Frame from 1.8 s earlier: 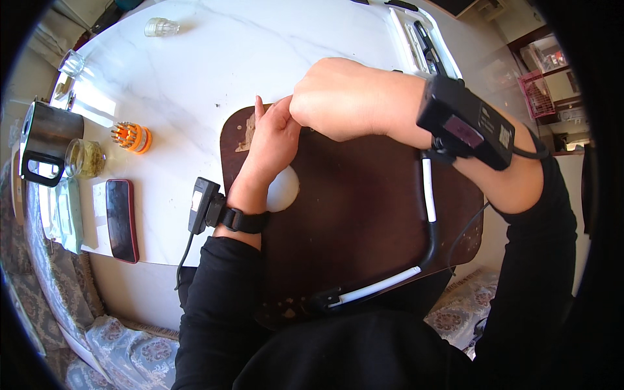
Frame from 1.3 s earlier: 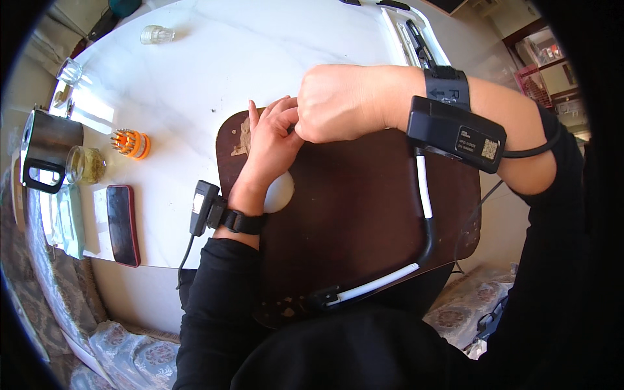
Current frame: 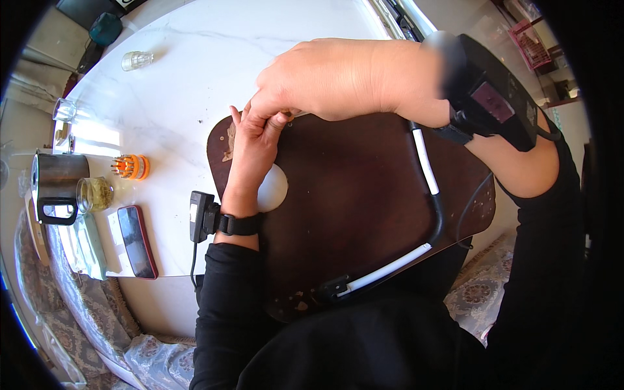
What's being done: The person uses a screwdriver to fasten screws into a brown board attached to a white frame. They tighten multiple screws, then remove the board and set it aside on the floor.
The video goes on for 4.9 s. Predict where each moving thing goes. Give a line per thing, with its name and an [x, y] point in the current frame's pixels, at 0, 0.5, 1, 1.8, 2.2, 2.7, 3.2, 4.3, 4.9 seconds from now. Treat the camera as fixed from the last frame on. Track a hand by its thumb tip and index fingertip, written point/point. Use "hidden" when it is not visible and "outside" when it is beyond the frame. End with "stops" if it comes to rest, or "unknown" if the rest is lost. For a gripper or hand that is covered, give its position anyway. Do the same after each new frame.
yellow and black screwdriver: hidden hidden hidden [285, 101] hidden hidden hidden [261, 118] [264, 119]
left hand: [285, 111]/[291, 109] [285, 113]/[290, 108] [281, 111]/[289, 107] [286, 112]/[290, 109] [285, 110]/[288, 108] [284, 112]/[288, 105] [284, 112]/[287, 104] [255, 131]/[266, 108] [257, 132]/[267, 106]
right hand: [279, 116]/[266, 114] [292, 109]/[274, 114] [291, 115]/[268, 121] [286, 102]/[280, 101] [298, 103]/[280, 103] [276, 115]/[255, 119] [285, 107]/[259, 118] [274, 106]/[258, 105] [265, 113]/[268, 103]

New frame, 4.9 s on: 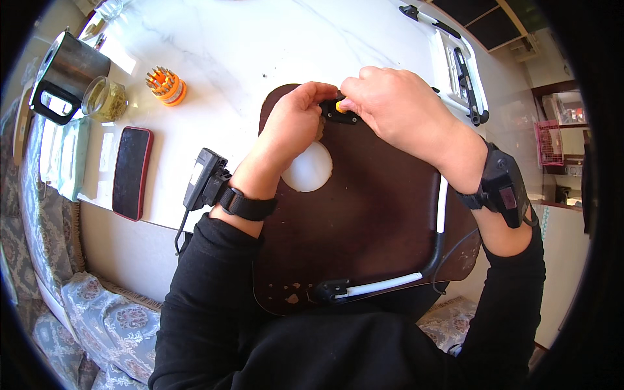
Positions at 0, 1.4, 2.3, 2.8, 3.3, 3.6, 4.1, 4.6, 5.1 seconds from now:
yellow and black screwdriver: [344, 104] hidden [348, 88] [346, 99] [344, 95] [346, 95] [348, 96] [348, 95] hidden
left hand: [316, 112]/[334, 94] [333, 112]/[338, 104] [335, 111]/[339, 105] [335, 103]/[341, 99] stops
right hand: [349, 99]/[355, 93] [338, 111]/[341, 108] [355, 103]/[350, 100] [352, 97]/[345, 93] [341, 86]/[342, 85] [334, 105]/[323, 100] [350, 97]/[334, 90] [353, 92]/[333, 89] [340, 93]/[332, 89]

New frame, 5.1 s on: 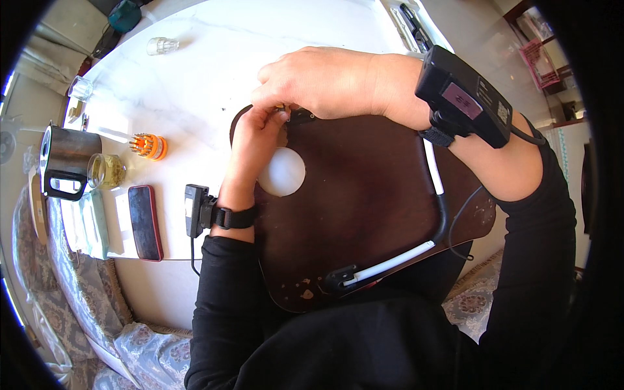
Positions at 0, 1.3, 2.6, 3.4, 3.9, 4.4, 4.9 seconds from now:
yellow and black screwdriver: hidden hidden [334, 153] [342, 146] [347, 145] [349, 136] [338, 134]
left hand: [288, 112]/[288, 109] [287, 111]/[286, 103] [280, 107]/[282, 104] [281, 105]/[277, 104] [304, 139]/[305, 136] [308, 132]/[308, 131] [296, 132]/[300, 117]
right hand: [275, 104]/[268, 104] [289, 110]/[275, 109] [342, 155]/[340, 149] [351, 152]/[350, 143] [352, 150]/[352, 141] [353, 142]/[350, 133] [344, 138]/[341, 130]

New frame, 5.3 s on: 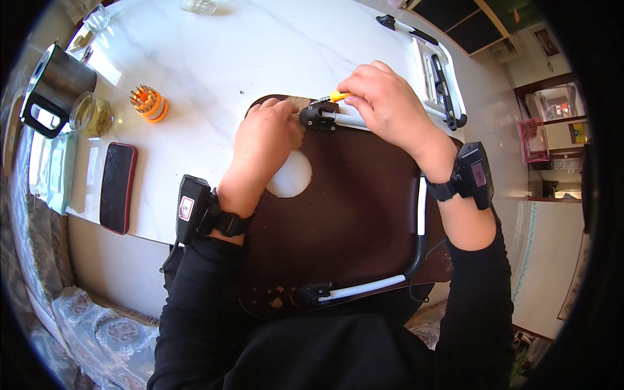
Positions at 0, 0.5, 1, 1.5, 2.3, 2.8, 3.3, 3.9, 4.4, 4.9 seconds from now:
yellow and black screwdriver: [341, 96] [335, 94] [335, 95] [321, 96] [324, 91] [322, 85] [351, 78] [364, 99] stops
left hand: [287, 123]/[292, 111] [295, 121]/[303, 103] [295, 125]/[306, 105] [300, 115]/[304, 104] [307, 100]/[310, 95] [302, 107]/[306, 101] [303, 108]/[305, 106] [303, 103]/[295, 107] [273, 93]/[278, 89] [288, 96]/[295, 95]
right hand: [353, 96]/[346, 91] [345, 94]/[341, 90] [344, 95]/[340, 91] [333, 91]/[330, 93] [323, 91]/[330, 86] [325, 75]/[326, 76] [363, 78]/[358, 76] [371, 96]/[368, 91] [368, 97]/[364, 91] [364, 96]/[362, 91]

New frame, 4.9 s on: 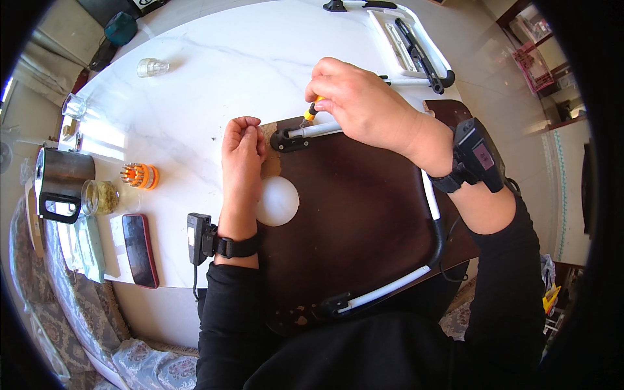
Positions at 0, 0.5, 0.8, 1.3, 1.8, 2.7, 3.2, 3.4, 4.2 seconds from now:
yellow and black screwdriver: [316, 105] [324, 103] [324, 105] [305, 109] [316, 123] [336, 152] [321, 206] [320, 205] [325, 197]
left hand: [255, 127]/[260, 124] [258, 135]/[268, 124] [259, 136]/[269, 125] [261, 135]/[272, 126] [265, 131]/[276, 127] [290, 124]/[301, 124] [290, 127]/[297, 130] [290, 126]/[295, 130] [274, 172]/[270, 158]
right hand: [319, 102]/[316, 97] [328, 95]/[330, 93] [327, 97]/[331, 95] [305, 101]/[306, 97] [300, 111]/[301, 112] [353, 158]/[353, 154] [331, 212]/[327, 202] [330, 210]/[326, 200] [307, 114]/[308, 113]

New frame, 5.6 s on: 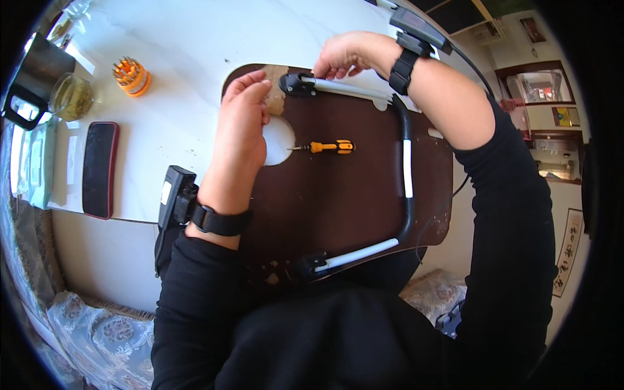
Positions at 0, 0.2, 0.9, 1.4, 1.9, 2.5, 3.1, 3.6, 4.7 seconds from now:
left hand: [268, 83]/[267, 76] [265, 83]/[266, 74] [267, 76]/[265, 78] [266, 75]/[264, 76] [281, 94]/[276, 80] [285, 97]/[279, 88] [285, 94]/[283, 95] [284, 98]/[285, 98] [290, 98]/[289, 97]
right hand: [315, 78]/[323, 79] [309, 74]/[318, 75] [303, 65]/[314, 70] [296, 59]/[308, 65] [312, 72]/[318, 73] [311, 76]/[313, 76] [316, 78]/[312, 75] [318, 79]/[313, 76] [323, 78]/[319, 77]

